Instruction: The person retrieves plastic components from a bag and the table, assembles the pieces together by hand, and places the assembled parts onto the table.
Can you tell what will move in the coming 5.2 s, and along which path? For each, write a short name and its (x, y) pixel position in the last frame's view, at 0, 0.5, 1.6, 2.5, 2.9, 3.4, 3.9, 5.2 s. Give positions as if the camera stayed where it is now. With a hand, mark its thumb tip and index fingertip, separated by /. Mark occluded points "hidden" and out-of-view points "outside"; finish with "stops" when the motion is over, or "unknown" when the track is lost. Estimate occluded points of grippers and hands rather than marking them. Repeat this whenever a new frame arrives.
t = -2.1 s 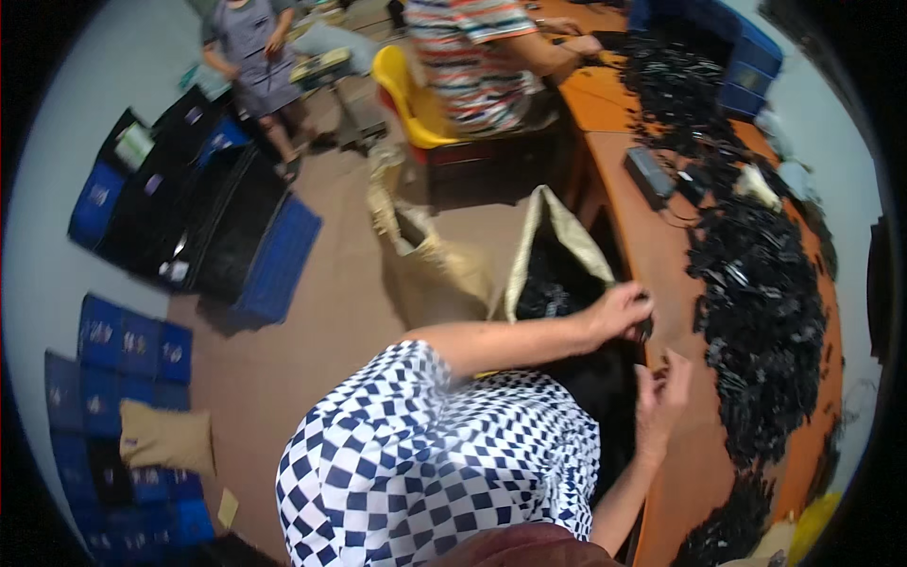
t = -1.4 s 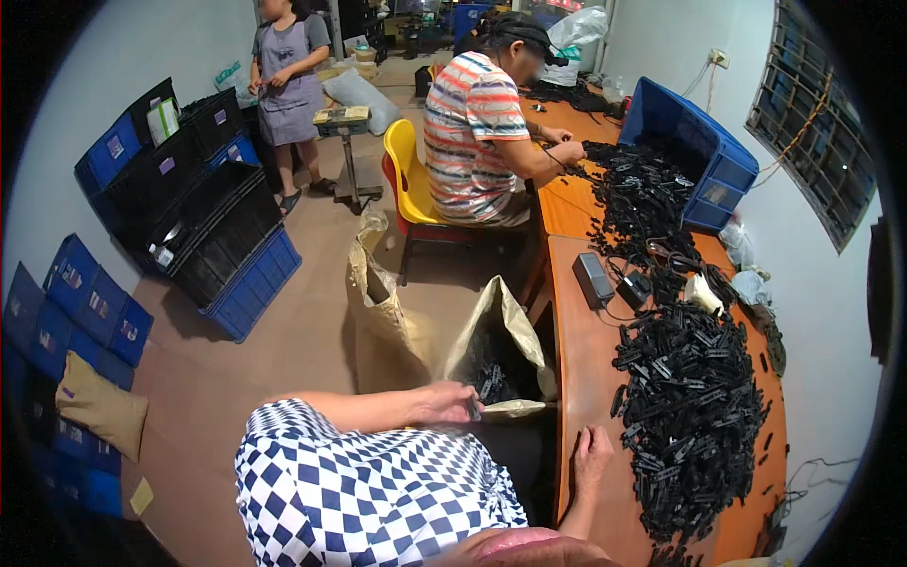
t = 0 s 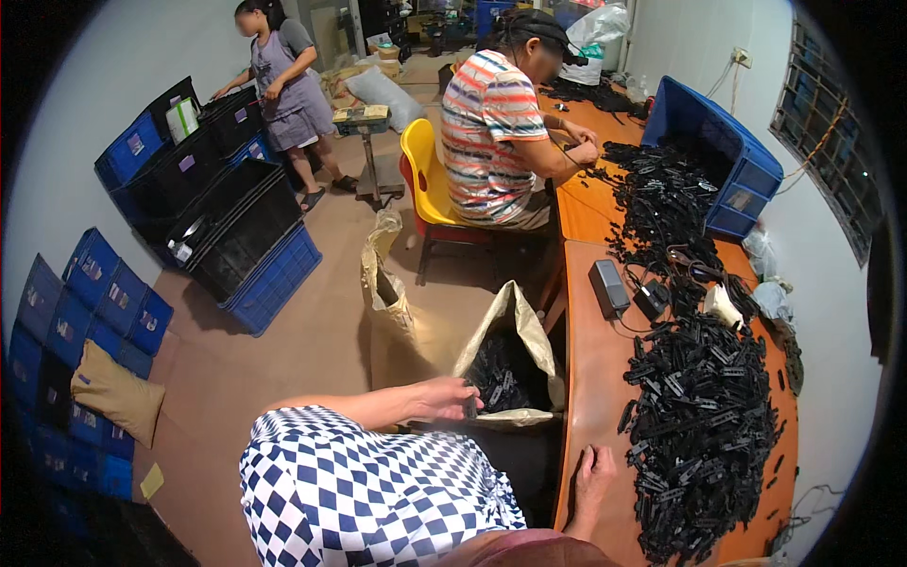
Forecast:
black plastic clip: (471, 405) (476, 398) (480, 388) (472, 399) (471, 391) (477, 391) (484, 401) (584, 465)
left hand: (475, 389)/(477, 393) (481, 384)/(483, 387) (484, 378)/(492, 379) (477, 386)/(482, 388) (477, 379)/(481, 379) (479, 376)/(485, 379) (489, 390)/(494, 390) (584, 460)/(601, 458)
right hand: (591, 449)/(591, 448) (595, 453)/(596, 454) (596, 445)/(598, 448) (591, 451)/(592, 452) (594, 446)/(595, 446) (594, 447)/(596, 449) (596, 449)/(597, 450) (579, 469)/(589, 469)

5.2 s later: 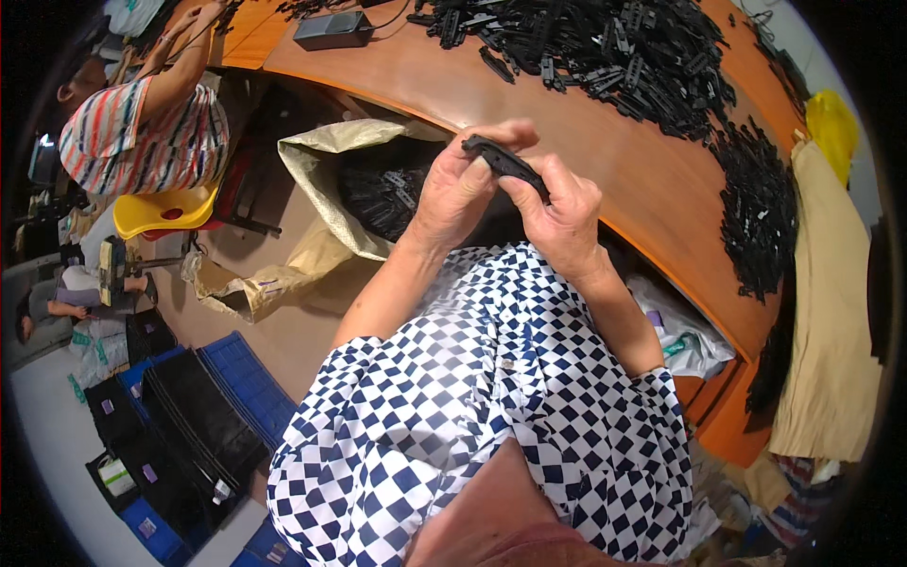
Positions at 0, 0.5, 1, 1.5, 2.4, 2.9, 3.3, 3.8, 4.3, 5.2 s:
long black plastic clip body: hidden hidden hidden (492, 55) (516, 135) (517, 147) (521, 145) (509, 154) (487, 147) hidden
small black plastic lever: hidden hidden hidden (752, 179) (548, 125) (554, 136) (546, 147) (524, 161) (494, 153) hidden
left hand: (492, 165)/(512, 136) (507, 155)/(522, 152) (485, 121)/(483, 115) (481, 61)/(489, 52) (550, 139)/(535, 118) (551, 144)/(539, 116) (543, 141)/(542, 125) (507, 153)/(512, 132) (494, 144)/(502, 138) (514, 147)/(518, 135)
right hand: (508, 174)/(518, 160) (604, 204)/(616, 191) (724, 196)/(733, 196) (747, 178)/(753, 179) (567, 139)/(565, 128) (564, 150)/(565, 140) (551, 160)/(557, 142) (513, 173)/(530, 154) (509, 190)/(513, 160) (717, 153)/(724, 150)

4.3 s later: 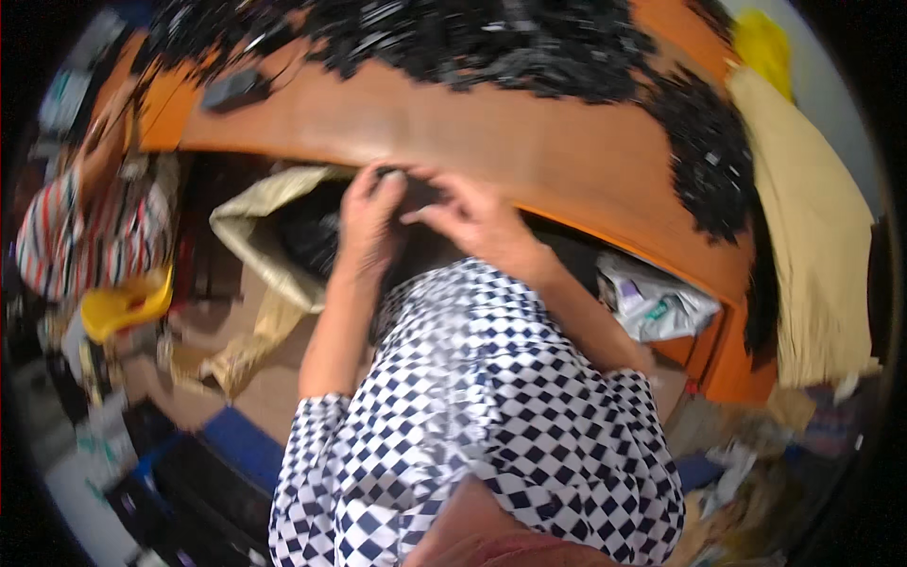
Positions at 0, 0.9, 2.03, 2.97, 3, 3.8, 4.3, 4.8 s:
long black plastic clip body: hidden hidden (417, 82) (446, 126) (442, 129) (433, 143) (463, 151) (462, 168)
small black plastic lever: hidden (648, 99) (597, 124) (457, 130) (455, 130) (448, 155) (474, 159) (474, 179)
left hand: (398, 172)/(407, 162) (424, 166)/(425, 153) (400, 94)/(403, 81) (445, 138)/(448, 120) (443, 141)/(446, 122) (445, 138)/(447, 131) (462, 145)/(468, 132) (466, 159)/(478, 155)
right hand: (425, 214)/(423, 182) (649, 112)/(656, 106) (596, 134)/(596, 126) (460, 144)/(463, 134) (457, 145)/(461, 135) (455, 163)/(459, 151) (459, 172)/(467, 155) (471, 208)/(477, 190)

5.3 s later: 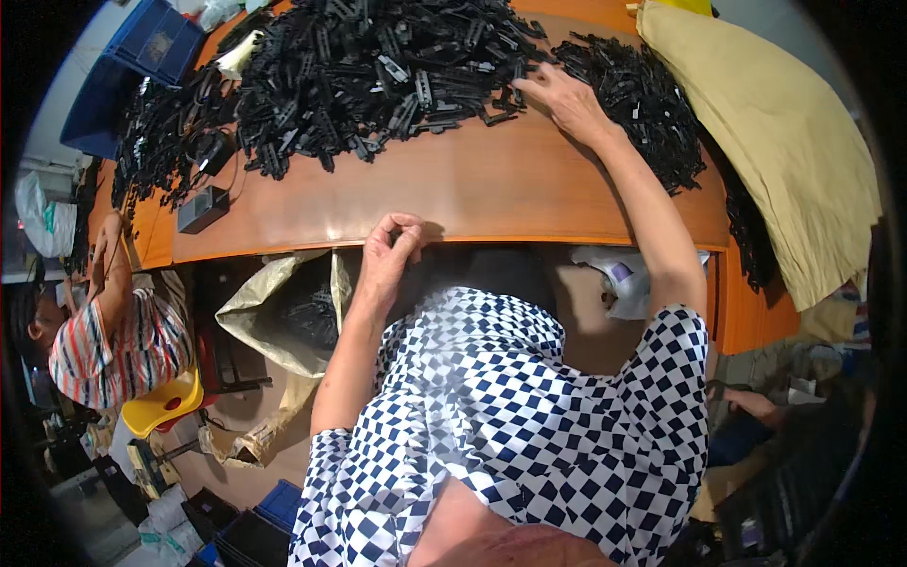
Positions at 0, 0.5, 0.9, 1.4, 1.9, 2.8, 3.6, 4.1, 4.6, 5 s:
long black plastic clip body: (499, 119) (499, 119) (507, 158) (560, 156) (480, 171) (345, 200) (324, 243) (342, 255) hidden hidden
small black plastic lever: hidden (548, 141) (510, 128) (559, 114) (507, 169) (362, 191) (346, 247) (361, 253) hidden hidden
left hand: (420, 225)/(420, 222) (472, 179)/(473, 171) (489, 164)/(486, 158) (548, 168)/(540, 154) (482, 184)/(470, 170) (358, 195)/(359, 175) (321, 246)/(328, 222) (334, 258)/(344, 233) (326, 258)/(321, 245) (339, 230)/(334, 223)
right hand: (549, 91)/(520, 80) (569, 137)/(567, 133) (519, 136)/(520, 122) (574, 122)/(566, 114) (514, 174)/(503, 160) (373, 199)/(369, 192) (345, 268)/(347, 222) (356, 262)/(356, 240) (400, 249)/(399, 226) (509, 136)/(506, 122)

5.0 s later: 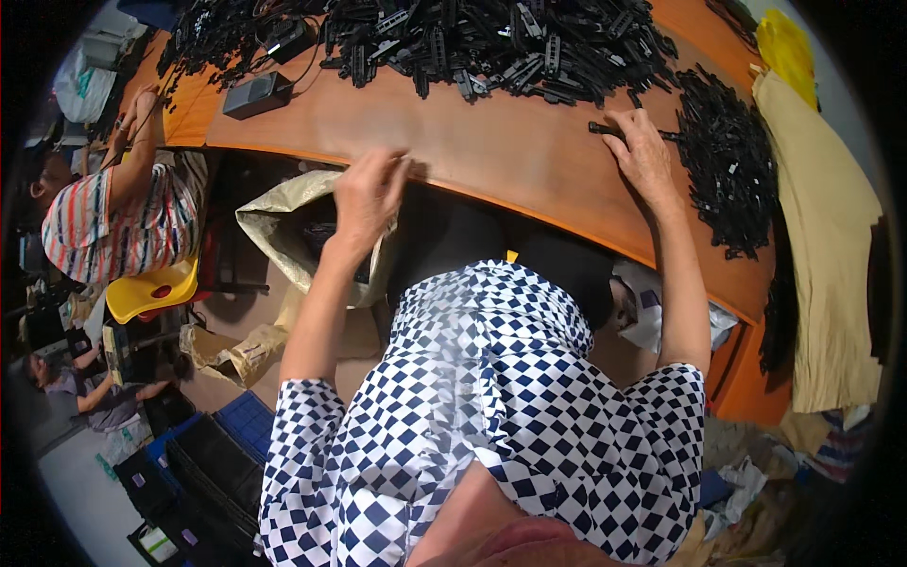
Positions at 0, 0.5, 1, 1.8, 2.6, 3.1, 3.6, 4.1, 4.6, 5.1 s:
small black plastic lever: (605, 129) (591, 142) (558, 112) (508, 156) (482, 175) (485, 171) hidden hidden hidden hidden
long black plastic clip body: hidden (460, 95) (523, 104) (507, 142) (479, 158) (474, 164) hidden hidden hidden hidden
long black plastic clip body: hidden hidden hidden hidden hidden hidden hidden (410, 106) (379, 288) (382, 274)
small black plastic lever: hidden hidden hidden hidden hidden hidden hidden (620, 132) (393, 235) (401, 237)
left hand: (405, 164)/(402, 154) (440, 92)/(460, 80) (519, 110)/(513, 102) (504, 169)/(515, 123) (483, 152)/(490, 141) (473, 161)/(480, 149) (407, 94)/(397, 89) (404, 102)/(391, 102) (364, 264)/(375, 256) (374, 250)/(379, 248)
right hand: (615, 134)/(616, 119) (593, 153)/(596, 144) (564, 123)/(565, 109) (533, 171)/(530, 161) (498, 176)/(507, 155) (481, 185)/(484, 170) (636, 130)/(649, 108) (620, 125)/(612, 117) (394, 224)/(392, 226) (407, 234)/(405, 232)

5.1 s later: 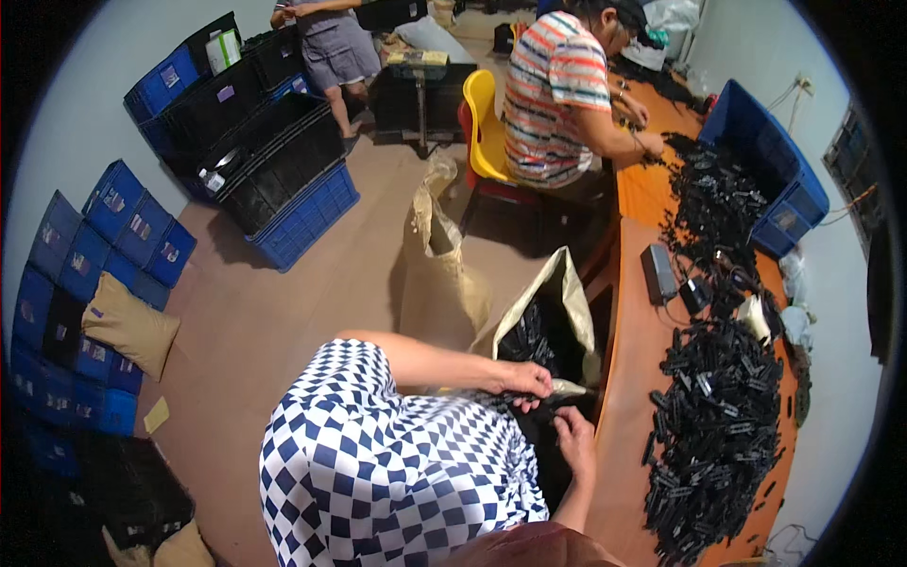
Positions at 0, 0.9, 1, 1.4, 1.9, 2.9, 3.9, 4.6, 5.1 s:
long black plastic clip body: (526, 398) (525, 407) (523, 411) (539, 395) (572, 396) (618, 407) (617, 428) hidden hidden
small black plastic lever: (556, 412) (555, 408) (554, 410) (567, 410) (585, 400) (624, 413) (612, 439) hidden hidden
small black plastic lever: hidden hidden hidden hidden hidden hidden hidden outside (645, 544)
left hand: (548, 393)/(546, 395) (542, 410)/(536, 412) (545, 411)/(541, 412) (568, 395)/(562, 399) (588, 388)/(573, 399) (626, 418)/(631, 416) (621, 422)/(628, 427) (655, 449)/(660, 440) (644, 452)/(657, 438)
right hand: (559, 418)/(559, 415) (559, 417)/(562, 408) (557, 418)/(558, 408) (565, 413)/(568, 403) (579, 411)/(580, 407) (618, 427)/(621, 425) (603, 434)/(615, 430) outside (642, 544)/(652, 542)

